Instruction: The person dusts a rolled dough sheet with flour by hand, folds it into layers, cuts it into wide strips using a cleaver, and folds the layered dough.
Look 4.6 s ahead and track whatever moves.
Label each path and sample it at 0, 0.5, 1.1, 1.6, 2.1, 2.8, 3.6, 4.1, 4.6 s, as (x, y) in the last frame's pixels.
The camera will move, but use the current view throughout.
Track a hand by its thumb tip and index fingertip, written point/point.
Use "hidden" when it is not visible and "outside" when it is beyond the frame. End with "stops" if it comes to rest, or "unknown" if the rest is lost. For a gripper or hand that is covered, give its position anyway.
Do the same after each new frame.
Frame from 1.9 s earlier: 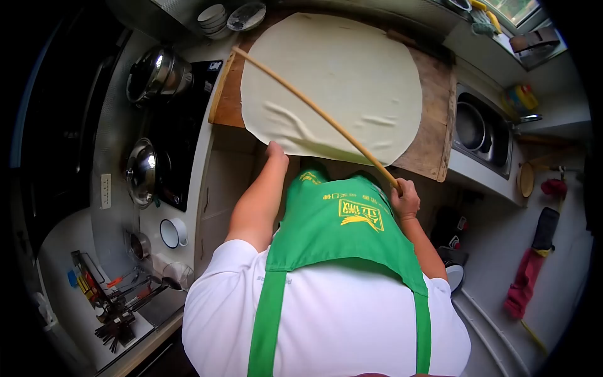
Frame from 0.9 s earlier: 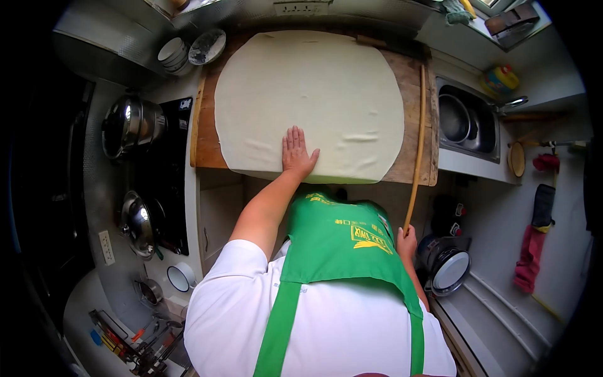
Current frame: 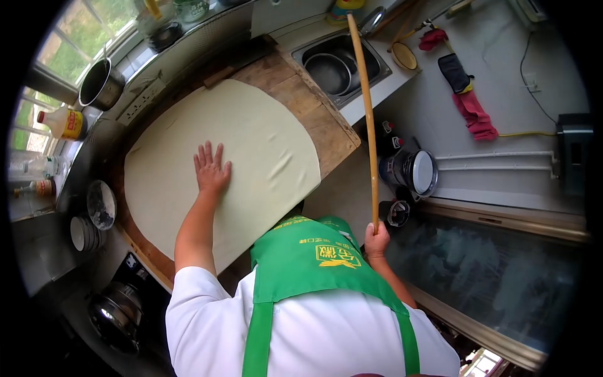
long wooden rolling pin: (369, 118) (487, 103) (456, 2) outside (429, 11) hidden hidden hidden hidden
left hand: (227, 162)/(217, 143) (219, 165)/(202, 154) (240, 157)/(218, 169) (256, 147)/(234, 160) (275, 139)/(248, 142) (169, 184)/(152, 177) (151, 144)/(139, 134) (167, 138)/(158, 124) (182, 134)/(178, 120)
right hand: (369, 222)/(371, 224) (425, 150)/(424, 144) (422, 12)/(424, 14) (409, 10)/(415, 10) (387, 38)/(384, 35) (187, 130)/(178, 118) (173, 135)/(167, 120) (173, 111)/(165, 104) (171, 102)/(169, 98)

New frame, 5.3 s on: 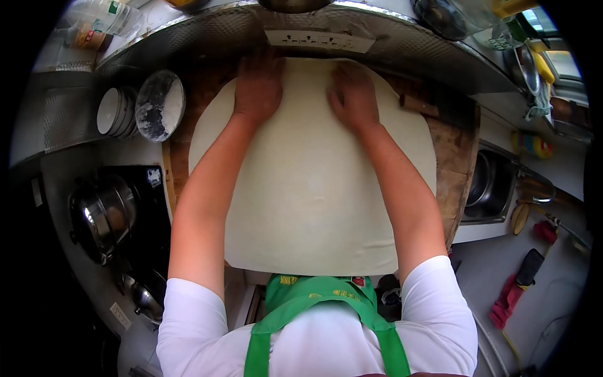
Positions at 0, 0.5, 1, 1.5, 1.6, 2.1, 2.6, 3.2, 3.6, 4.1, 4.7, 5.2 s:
left hand: (279, 86)/(282, 63) (268, 98)/(260, 73) (209, 162)/(188, 145) (208, 206)/(191, 189) (207, 208)/(191, 191) (204, 211)/(191, 193) (204, 208)/(190, 191) (331, 162)/(332, 131) (253, 162)/(247, 136) (328, 221)/(337, 198) (347, 257)/(351, 236) (237, 234)/(231, 217)
right hand: (334, 90)/(333, 79) (300, 91)/(304, 71) (342, 102)/(360, 82) (199, 184)/(190, 159) (187, 173)/(176, 162) (166, 104)/(163, 104) (196, 151)/(195, 153) (403, 152)/(401, 142) (307, 171)/(304, 157) (363, 197)/(363, 182) (388, 239)/(388, 227) (290, 248)/(281, 240)

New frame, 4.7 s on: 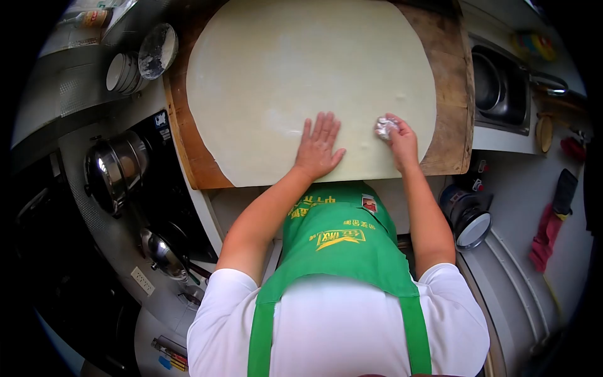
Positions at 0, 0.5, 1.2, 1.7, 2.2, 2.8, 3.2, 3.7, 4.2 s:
left hand: (350, 149)/(348, 121) (235, 145)/(227, 127) (235, 151)/(222, 134) (352, 169)/(355, 144) (234, 96)/(214, 82) (265, 103)/(264, 79) (227, 43)/(215, 30) (300, 24)/(300, 4) (364, 94)/(373, 73)
right hand: (392, 125)/(389, 113) (286, 144)/(276, 137) (264, 159)/(258, 153) (392, 148)/(392, 140) (381, 74)/(377, 63) (297, 75)/(289, 58) (233, 26)/(236, 8) (321, 18)/(325, 0) (390, 72)/(410, 61)

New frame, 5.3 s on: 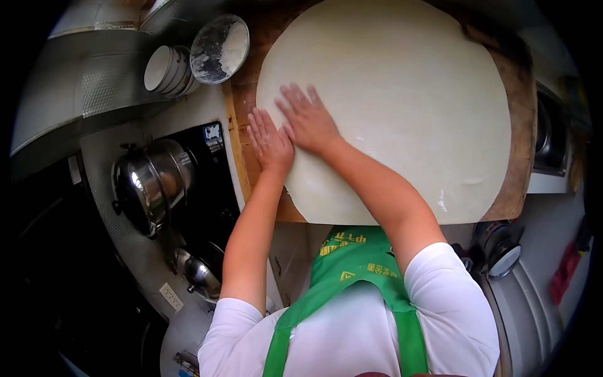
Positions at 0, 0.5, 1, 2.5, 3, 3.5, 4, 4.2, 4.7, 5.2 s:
large pale dough sheet: (384, 113) (384, 113) (384, 113) (390, 119) (386, 86) (386, 73) (401, 68) (401, 68) (395, 66) (374, 80)
left hand: (285, 128)/(264, 110) (437, 173)/(442, 147) (342, 185)/(331, 163) (332, 210)/(340, 209) (310, 49)/(319, 57) (288, 23)/(302, 25) (271, 156)/(276, 157) (276, 140)/(288, 139) (285, 122)/(287, 123) (252, 140)/(251, 135)
right hand: (288, 124)/(285, 99) (464, 152)/(483, 138) (370, 199)/(373, 174) (475, 197)/(462, 201) (471, 44)/(462, 49) (475, 32)/(461, 33) (513, 144)/(508, 141) (512, 135)/(504, 135) (496, 119)/(495, 116) (478, 160)/(474, 151)

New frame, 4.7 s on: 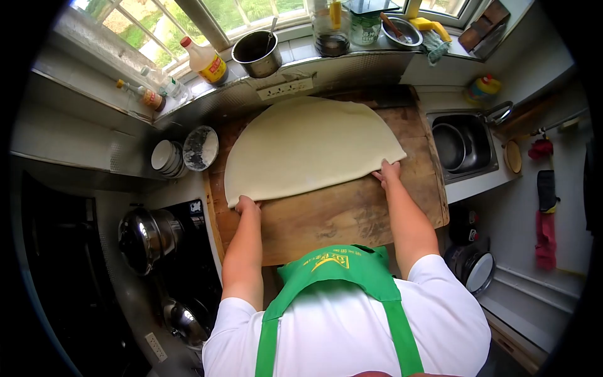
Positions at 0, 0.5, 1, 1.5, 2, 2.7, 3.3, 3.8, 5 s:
large pale dough sheet: (311, 149) (299, 162) (304, 184) (309, 190) stops
left hand: (241, 195)/(244, 197) (222, 208)/(222, 206) (233, 233)/(231, 234) (221, 247)/(221, 244) (227, 256)/(229, 253) (252, 217)/(234, 210) (323, 206)/(318, 185) (277, 185)/(268, 171) (257, 187)/(248, 174)
right hand: (383, 158)/(386, 156) (375, 191)/(373, 187) (399, 187)/(398, 189) (235, 149)/(231, 146) (205, 153)/(203, 153) (263, 199)/(262, 201) (360, 176)/(357, 170) (351, 171)/(346, 162) (272, 171)/(274, 152)

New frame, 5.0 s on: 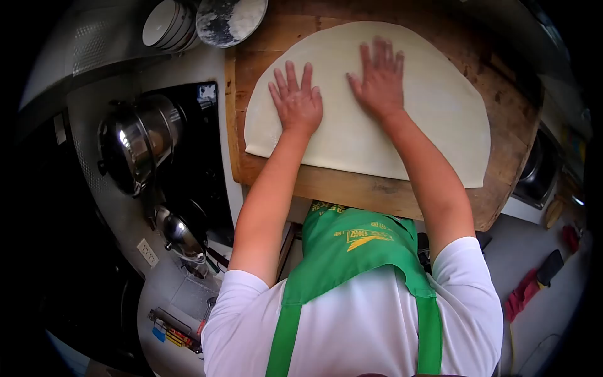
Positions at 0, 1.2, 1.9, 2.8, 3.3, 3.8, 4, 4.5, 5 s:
large pale dough sheet: (367, 104) (367, 104) (367, 104) (383, 99) (384, 100) (388, 176) (385, 188) (383, 112) (352, 105)
left hand: (316, 92)/(307, 68) (444, 167)/(457, 147) (233, 163)/(221, 152) (254, 140)/(261, 140) (269, 132)/(279, 131) (171, 168)/(199, 168) (171, 124)/(200, 130) (275, 49)/(272, 40) (267, 109)/(249, 91)
right hand: (351, 78)/(364, 51) (462, 165)/(486, 158) (250, 169)/(239, 145) (474, 179)/(484, 181) (469, 170)/(462, 163) (524, 240)/(516, 226) (540, 219)/(533, 208) (505, 99)/(492, 86) (238, 23)/(230, 18)

